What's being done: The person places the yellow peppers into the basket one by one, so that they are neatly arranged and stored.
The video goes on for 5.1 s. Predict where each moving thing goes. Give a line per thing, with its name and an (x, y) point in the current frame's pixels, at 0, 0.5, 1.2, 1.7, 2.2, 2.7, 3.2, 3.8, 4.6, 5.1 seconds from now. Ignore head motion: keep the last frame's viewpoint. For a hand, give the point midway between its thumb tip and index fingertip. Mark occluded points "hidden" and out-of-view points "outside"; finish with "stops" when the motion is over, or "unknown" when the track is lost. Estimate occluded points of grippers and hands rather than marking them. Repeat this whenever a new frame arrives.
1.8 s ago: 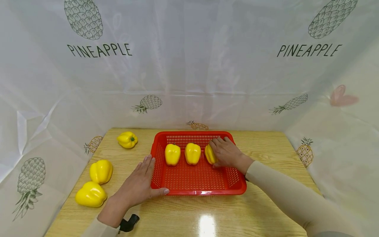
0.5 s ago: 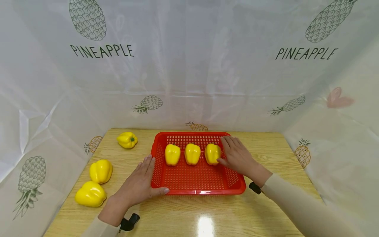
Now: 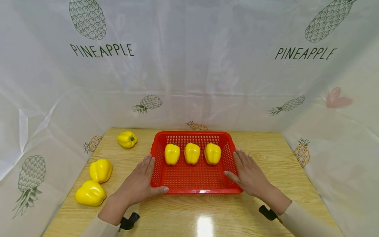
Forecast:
yellow bell pepper: (91, 194) (91, 194) (91, 194) (91, 193) (91, 192) (88, 192) (83, 191) (82, 178) (93, 161) (119, 147)
right hand: (231, 165) (231, 176) stops

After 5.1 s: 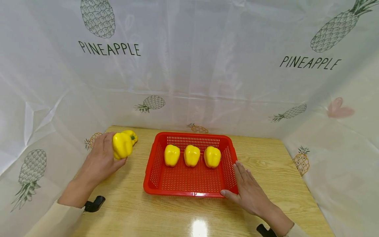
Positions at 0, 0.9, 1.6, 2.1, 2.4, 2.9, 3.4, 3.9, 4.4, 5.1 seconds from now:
yellow bell pepper: (121, 145) (169, 162) (169, 174) stops
left hand: (117, 148) (169, 164) (172, 176) (171, 178) (171, 177) (172, 178) (172, 178) (171, 178) (172, 177) (169, 168)

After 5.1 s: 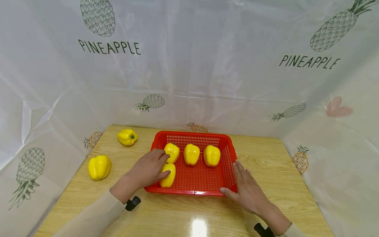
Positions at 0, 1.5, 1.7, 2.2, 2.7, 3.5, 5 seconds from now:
yellow bell pepper: (99, 167) (102, 167) (102, 166) (102, 165) (106, 153) (123, 133) (179, 152)
left hand: (168, 167) (106, 171) (103, 172) (102, 167) (101, 149) (118, 135) (181, 153)

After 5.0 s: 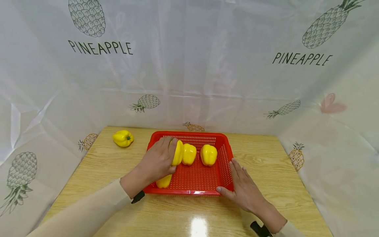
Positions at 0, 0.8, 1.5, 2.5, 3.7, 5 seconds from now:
yellow bell pepper: (174, 153) (186, 170) (186, 173) stops
left hand: (176, 154) (190, 172) (191, 175) (192, 177) (193, 176) (152, 151)

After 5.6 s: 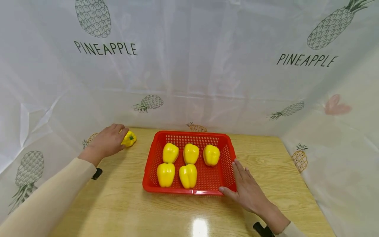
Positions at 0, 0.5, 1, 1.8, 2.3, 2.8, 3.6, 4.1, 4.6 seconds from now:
yellow bell pepper: (127, 138) (128, 138) (129, 139) (127, 141) (126, 142) (126, 144) (125, 148) stops
left hand: (124, 140) (127, 138) (126, 137) (126, 140) (126, 145) (127, 145) (125, 150) (124, 152) (124, 153)

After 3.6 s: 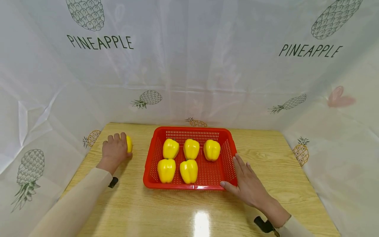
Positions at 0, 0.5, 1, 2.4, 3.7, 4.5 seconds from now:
yellow bell pepper: (124, 145) (123, 146) (123, 147) (140, 129) (189, 144) (211, 160)
left hand: (125, 147) (123, 149) (124, 150) (138, 129) (191, 145) (214, 163)

